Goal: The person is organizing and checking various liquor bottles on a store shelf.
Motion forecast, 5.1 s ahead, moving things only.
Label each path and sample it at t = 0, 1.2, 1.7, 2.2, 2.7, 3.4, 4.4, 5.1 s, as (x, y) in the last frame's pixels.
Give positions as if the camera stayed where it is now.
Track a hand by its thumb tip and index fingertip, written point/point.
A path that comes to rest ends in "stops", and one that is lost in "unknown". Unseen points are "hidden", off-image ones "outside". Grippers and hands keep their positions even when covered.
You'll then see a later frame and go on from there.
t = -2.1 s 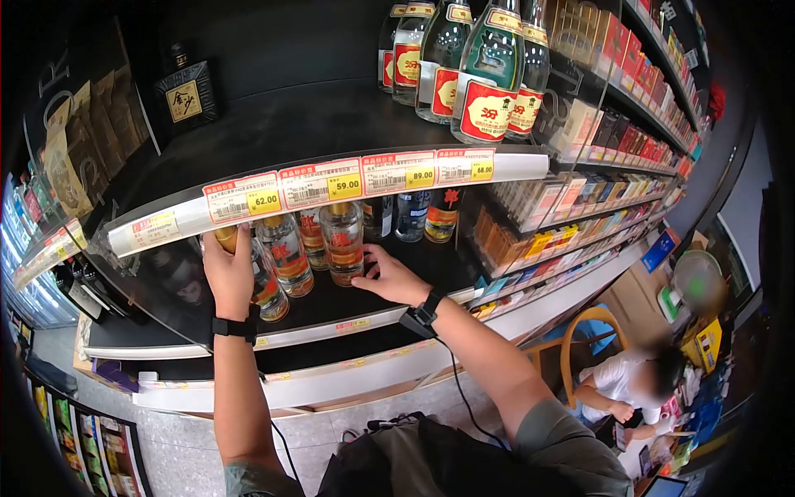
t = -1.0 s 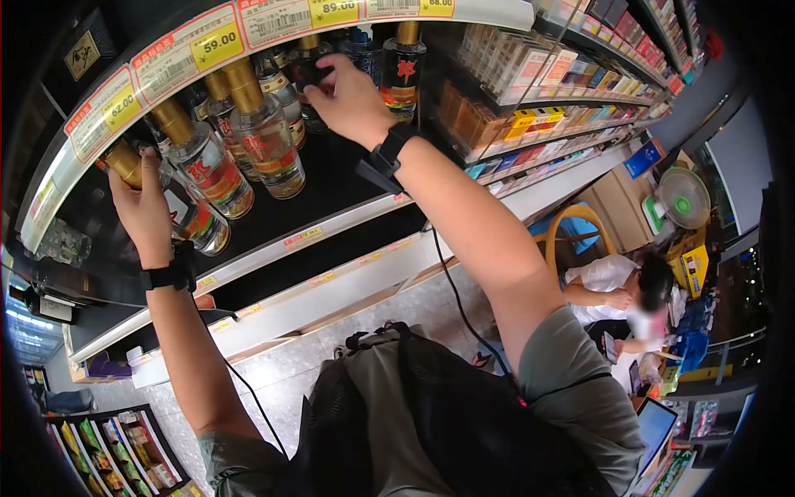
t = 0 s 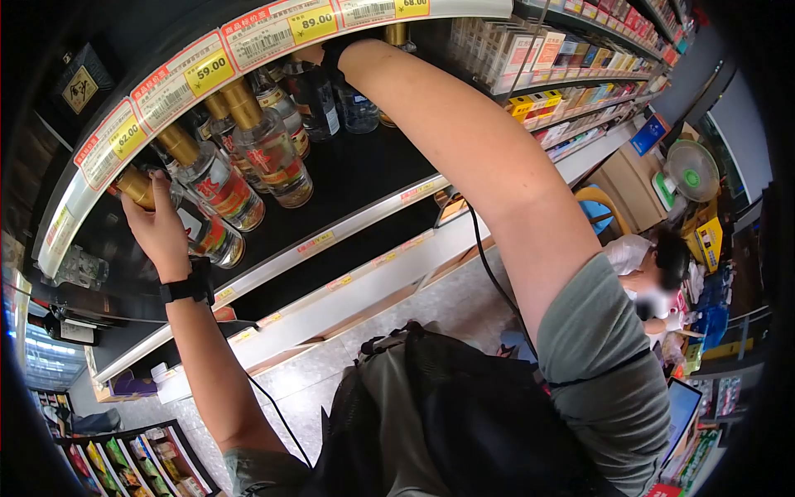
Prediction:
clear gold-capped Lang liquor bottle: (196, 226) (188, 230) (184, 242) (164, 402) hidden hidden outside outside
left hand: (157, 169)/(151, 172) (132, 185)/(152, 176) (154, 208)/(153, 213) (170, 468)/(126, 433) unknown
right hand: (277, 31)/(277, 19) (302, 75)/(300, 60) (350, 184)/(348, 168) (353, 204)/(359, 194) (361, 214)/(379, 202) outside outside outside

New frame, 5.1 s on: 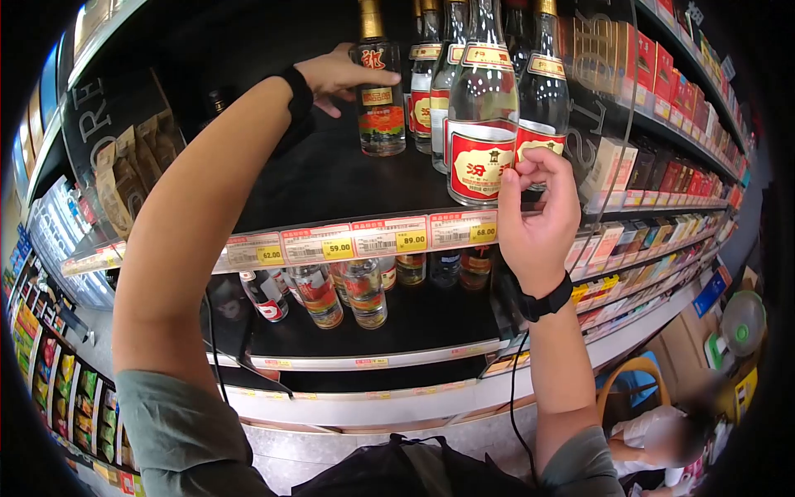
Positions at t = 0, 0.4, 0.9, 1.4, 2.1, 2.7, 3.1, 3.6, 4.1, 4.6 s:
clear gold-capped Lang liquor bottle: (379, 93) (381, 92) (377, 86) (378, 87) (379, 88) (377, 87) (371, 93) (360, 92) stops
clear gold-capped Lang liquor bottle: (364, 292) (364, 292) (364, 292) (364, 292) (364, 292) (364, 292) (364, 292) (363, 290) (369, 287) (388, 344)
left hand: (404, 76)/(365, 59) (400, 101)/(382, 93) (395, 97)/(371, 99) (395, 96)/(376, 94) (397, 91)/(366, 95) (399, 81)/(355, 97) (393, 90)/(350, 105) (259, 100)/(276, 120) (176, 317)/(174, 286) (319, 407)/(323, 373)
right hand: (508, 170)/(524, 150) (510, 173)/(524, 156) (509, 175)/(521, 158) (508, 173)/(520, 158) (505, 174)/(515, 156) (505, 174)/(516, 160) (494, 252)/(502, 251) (360, 297)/(385, 256) (355, 303)/(373, 269) (379, 364)/(380, 314)

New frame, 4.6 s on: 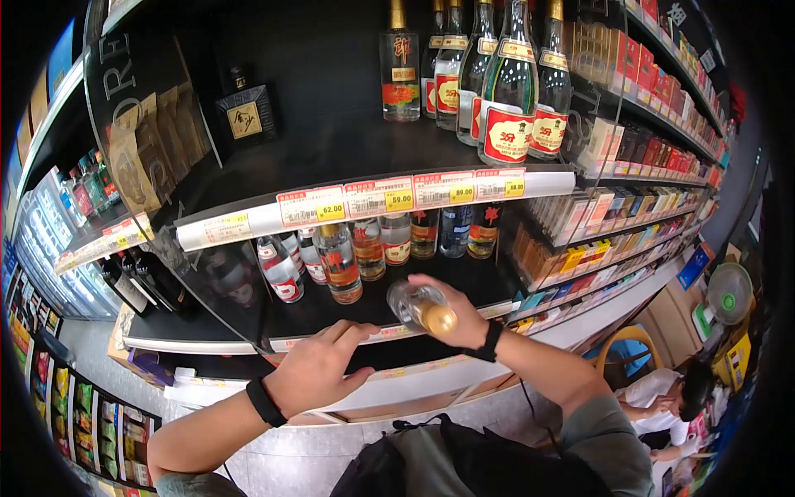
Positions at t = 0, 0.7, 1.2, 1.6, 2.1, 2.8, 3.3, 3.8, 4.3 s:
clear gold-capped Lang liquor bottle: (419, 307) (645, 270) (518, 68) (427, 44) (412, 68) (411, 78) stops
left hand: (369, 371)/(373, 333) (514, 277)/(582, 154) (469, 142)/(467, 35) (435, 106)/(414, 34) (416, 108)/(393, 66) (429, 87)/(410, 85) (432, 85)/(414, 77) stops
right hand: (414, 327)/(413, 277) (582, 267)/(583, 164) (472, 147)/(500, 49) (557, 137)/(575, 113) (529, 151)/(538, 143) stops

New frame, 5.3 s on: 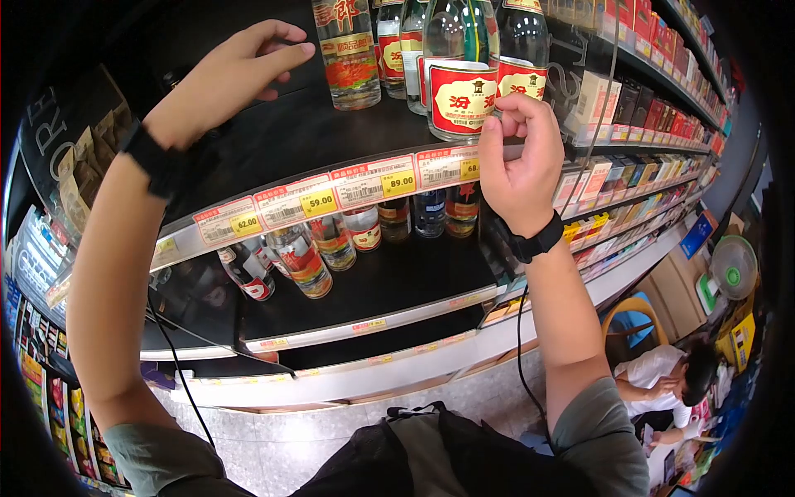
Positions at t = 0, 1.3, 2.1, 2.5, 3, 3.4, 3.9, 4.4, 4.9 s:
clear gold-capped Lang liquor bottle: (301, 260) (301, 260) (283, 286) (278, 386) (178, 76) (295, 23) (332, 40) (351, 49) (357, 50)
left hand: (306, 49)/(297, 37) (318, 269)/(284, 247) (314, 303)/(295, 280) (326, 415)/(259, 327) (245, 143)/(174, 25) (328, 65)/outside (365, 41)/(341, 18) (386, 45)/(365, 45) (389, 55)/(352, 41)

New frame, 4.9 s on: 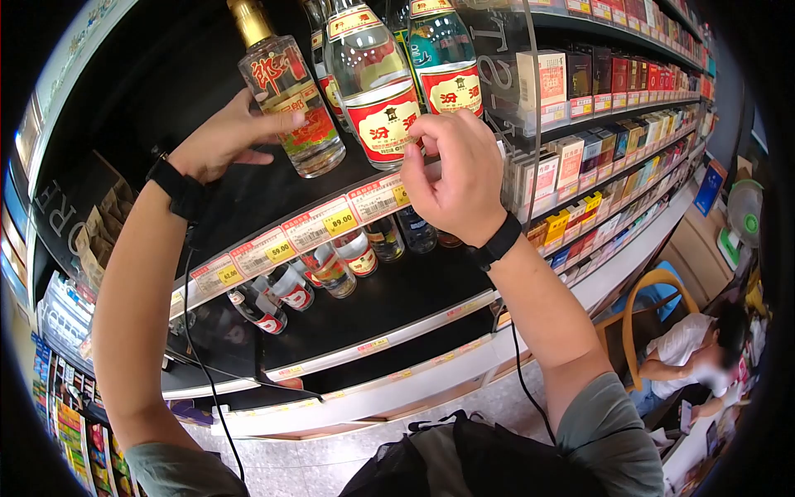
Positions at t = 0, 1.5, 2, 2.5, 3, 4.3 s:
clear gold-capped Lang liquor bottle: (291, 104) (301, 125) stops
clear gold-capped Lang liquor bottle: (450, 240) (450, 240) (450, 240) (440, 222) (441, 219) (431, 235)
left hand: (307, 108)/(289, 94) (112, 323)/(113, 299) (260, 373)/(253, 359) (304, 353)/(301, 349) (308, 354)/(304, 352) (308, 356)/(304, 354)
right hand: (414, 147)/(415, 130) (419, 143)/(422, 125) (435, 224)/(442, 192) (423, 178)/(429, 158) (429, 176)/(447, 154) (423, 201)/(441, 170)

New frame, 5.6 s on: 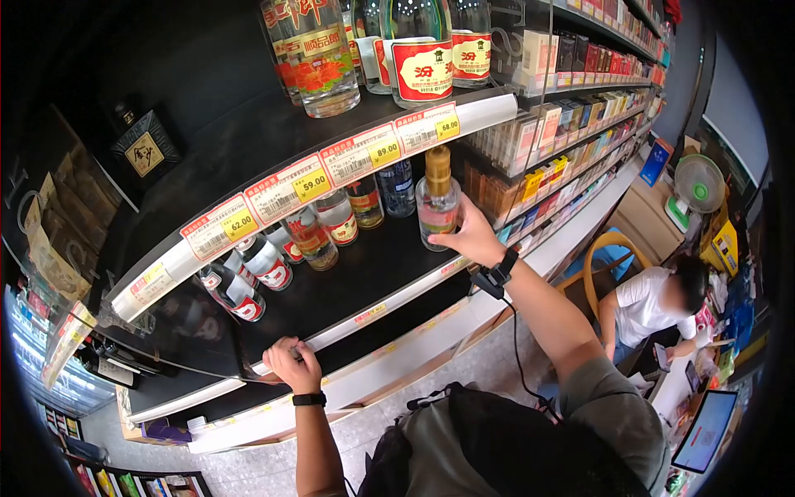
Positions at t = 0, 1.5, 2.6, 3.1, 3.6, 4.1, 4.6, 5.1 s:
clear gold-capped Lang liquor bottle: (439, 207) outside (331, 33) (311, 33) (306, 36) (311, 38) (319, 36) (337, 31)
left hand: (297, 340)/(295, 338) (298, 339)/(296, 338) (303, 344)/(297, 340) (306, 348)/(300, 344) (307, 348)/(301, 345) stops
right hand: (430, 236)/(438, 192) (358, 33)/outside (312, 69)/outside (297, 67)/outside (298, 72)/outside (307, 73)/outside (318, 55)/outside (410, 6)/outside

